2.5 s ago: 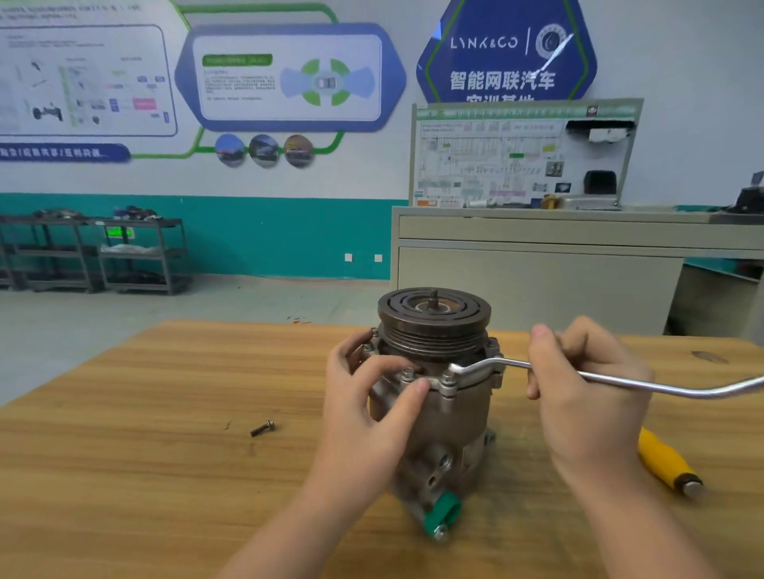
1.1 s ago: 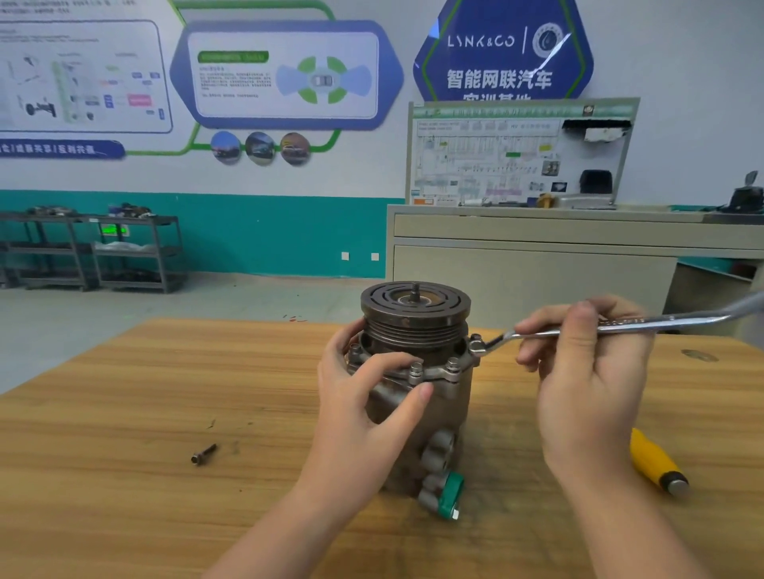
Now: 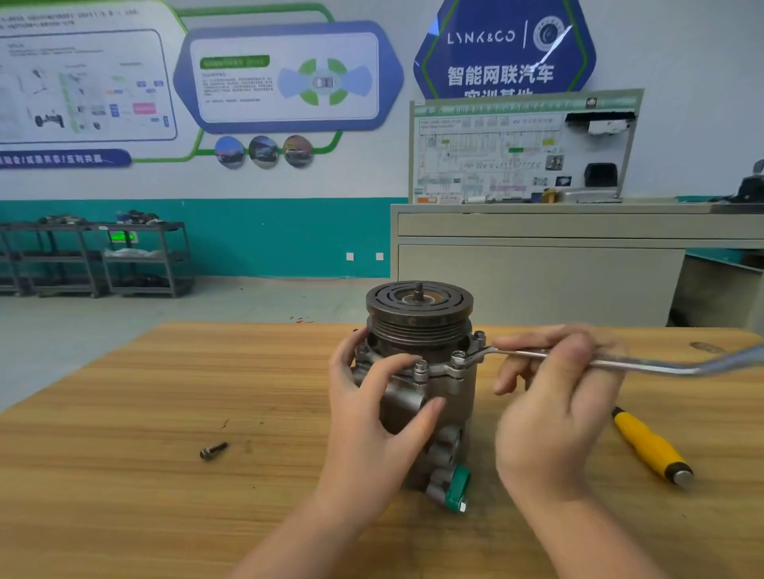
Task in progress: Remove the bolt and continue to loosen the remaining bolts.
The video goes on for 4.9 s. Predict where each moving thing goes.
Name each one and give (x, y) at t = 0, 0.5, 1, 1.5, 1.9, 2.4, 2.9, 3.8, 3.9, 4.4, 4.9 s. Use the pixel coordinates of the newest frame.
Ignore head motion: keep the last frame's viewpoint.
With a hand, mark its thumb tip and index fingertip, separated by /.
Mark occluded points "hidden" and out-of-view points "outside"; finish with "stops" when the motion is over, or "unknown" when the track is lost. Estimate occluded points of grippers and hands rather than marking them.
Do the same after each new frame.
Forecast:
silver offset ring wrench: (621, 363) (618, 313) (619, 392) (593, 325) (611, 385) (588, 330) (606, 353) (542, 418) (534, 440) (571, 324) (573, 415)
left hand: (443, 407)/(428, 368) (437, 404)/(431, 367) (439, 402)/(428, 365) (436, 403)/(430, 365) (435, 403)/(426, 363) (427, 400)/(421, 363) (432, 403)/(422, 364) (422, 376)/(421, 364) (423, 373)/(419, 364) (425, 385)/(424, 363) (415, 380)/(413, 362)
right hand: (580, 326)/(548, 338) (587, 301)/(570, 307) (541, 352)/(509, 350) (578, 307)/(556, 315) (550, 346)/(525, 355) (575, 309)/(552, 318) (585, 324)/(552, 335) (480, 373)/(469, 363) (480, 380)/(462, 374) (572, 303)/(552, 312) (519, 362)/(494, 354)

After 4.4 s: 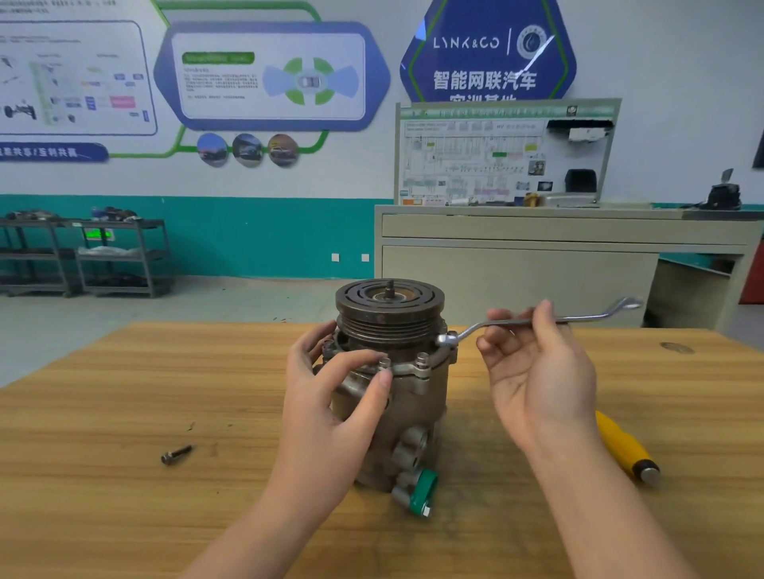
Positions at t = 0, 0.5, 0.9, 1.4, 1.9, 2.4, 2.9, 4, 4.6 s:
silver offset ring wrench: (540, 321) (532, 410) (503, 322) (580, 341) (525, 328) (608, 314) (488, 335) (577, 336) (506, 438)
left hand: (391, 382)/(392, 360) (381, 377)/(381, 359) (350, 361)/(328, 331) (324, 346)/(327, 338) (319, 342)/(329, 322) (369, 356)/(361, 355) (441, 381)/(429, 373) (197, 425)/(180, 435) (439, 413)/(347, 311)
right hand: (541, 300)/(521, 309) (480, 357)/(458, 349) (509, 300)/(493, 313) (540, 315)/(520, 326) (536, 307)/(511, 316) (580, 288)/(557, 314) (438, 364)/(437, 342) (549, 307)/(563, 319) (440, 371)/(443, 354)

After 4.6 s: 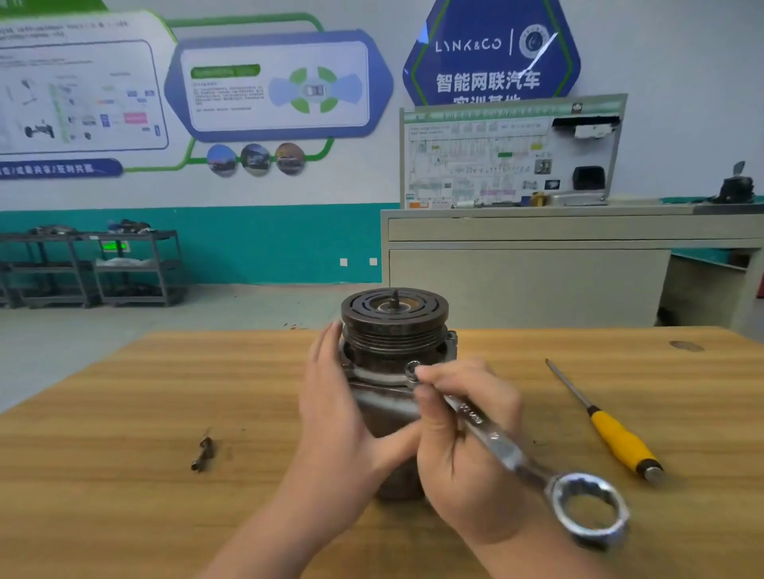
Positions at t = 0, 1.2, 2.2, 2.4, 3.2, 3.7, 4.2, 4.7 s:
silver offset ring wrench: (495, 439) (494, 324) (506, 338) (551, 331) (516, 342) (552, 348) (514, 342) (554, 341)
left hand: (436, 417)/(349, 320) (430, 406)/(419, 371) (433, 416)/(416, 369) (433, 414)/(414, 374) (392, 386)/(354, 349) (349, 369)/(358, 352) (346, 363)/(347, 347) (346, 365)/(352, 351)
right hand: (432, 377)/(437, 361) (495, 311)/(486, 308) (508, 319)/(489, 320) (529, 308)/(509, 320) (519, 321)/(491, 332) (517, 323)/(491, 336) (513, 322)/(495, 331) (528, 309)/(504, 330)

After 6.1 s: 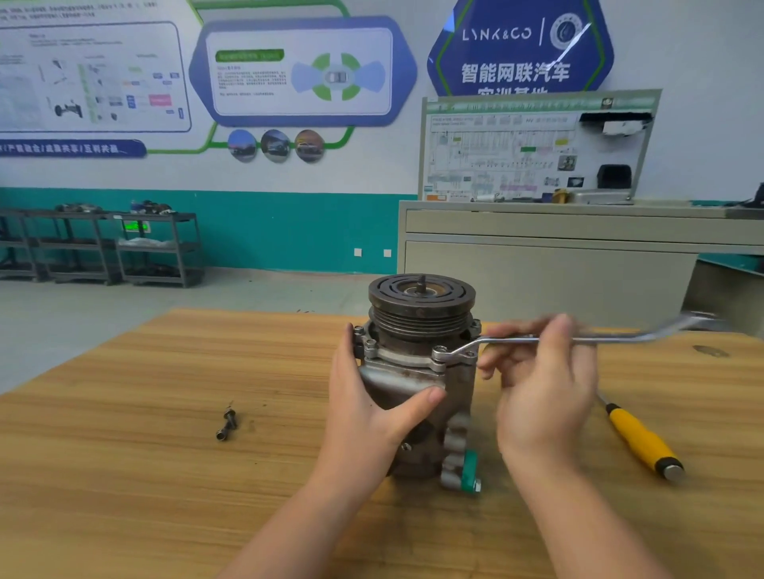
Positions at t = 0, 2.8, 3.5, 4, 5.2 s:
silver offset ring wrench: (573, 339) (573, 341) (580, 329) (492, 405) (566, 345)
left hand: (450, 398)/(354, 312) (454, 411)/(355, 316) (452, 409)/(353, 311) (464, 390)/(369, 312) (455, 410)/(365, 312)
right hand: (563, 310)/(531, 322) (567, 317)/(524, 328) (528, 309)/(498, 311) (436, 356)/(427, 356) (492, 323)/(488, 321)

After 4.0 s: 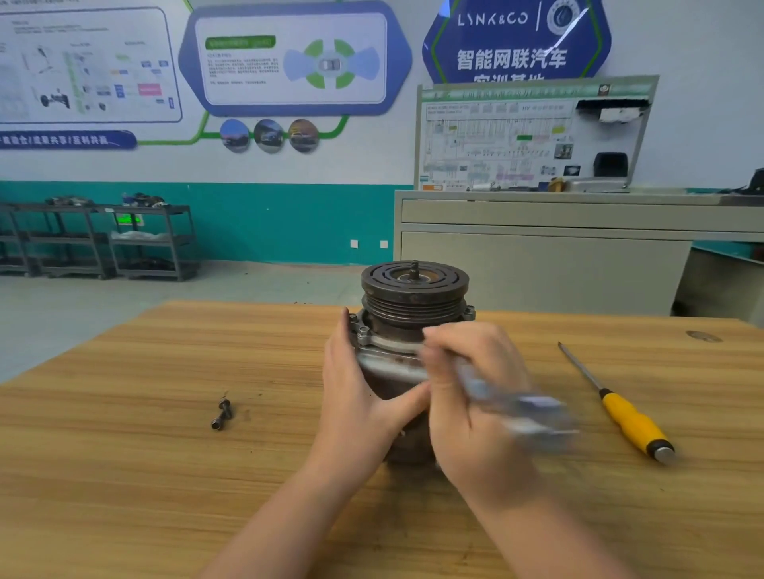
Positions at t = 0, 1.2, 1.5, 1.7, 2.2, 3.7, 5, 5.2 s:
silver offset ring wrench: (483, 388) (557, 327) (470, 396) (560, 323) (579, 296) (568, 357) (564, 305) (577, 300)
left hand: (457, 375)/(363, 299) (448, 395)/(358, 299) (451, 390)/(368, 299) (449, 395)/(356, 304) (445, 400)/(353, 300) stops
right hand: (427, 340)/(419, 341) (483, 306)/(479, 304) (419, 343)/(414, 340) (541, 299)/(512, 304) (540, 277)/(527, 284) (526, 311)/(496, 320) (563, 283)/(545, 291) (562, 274)/(540, 289)

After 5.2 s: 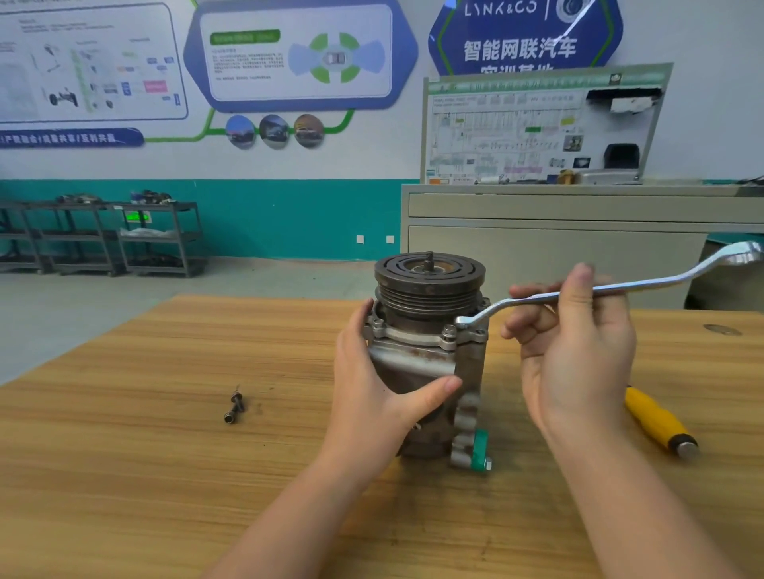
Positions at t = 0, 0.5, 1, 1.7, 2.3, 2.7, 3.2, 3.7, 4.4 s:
silver offset ring wrench: (603, 289) (568, 373) (601, 297) (590, 339) (600, 284) (578, 313) (597, 311) (594, 301) (591, 352)
left hand: (464, 392)/(378, 294) (469, 394)/(362, 296) (463, 394)/(358, 291) (463, 388)/(359, 293) (461, 393)/(361, 291) (464, 392)/(364, 292) (465, 393)/(368, 295) (463, 393)/(361, 292) (461, 386)/(357, 292)
right hand: (586, 263)/(563, 278) (506, 318)/(477, 328) (588, 268)/(562, 281) (535, 299)/(497, 316) (578, 258)/(561, 269) (516, 289)/(492, 296) (571, 280)/(523, 302) (582, 274)/(553, 288) (530, 304)/(490, 321)

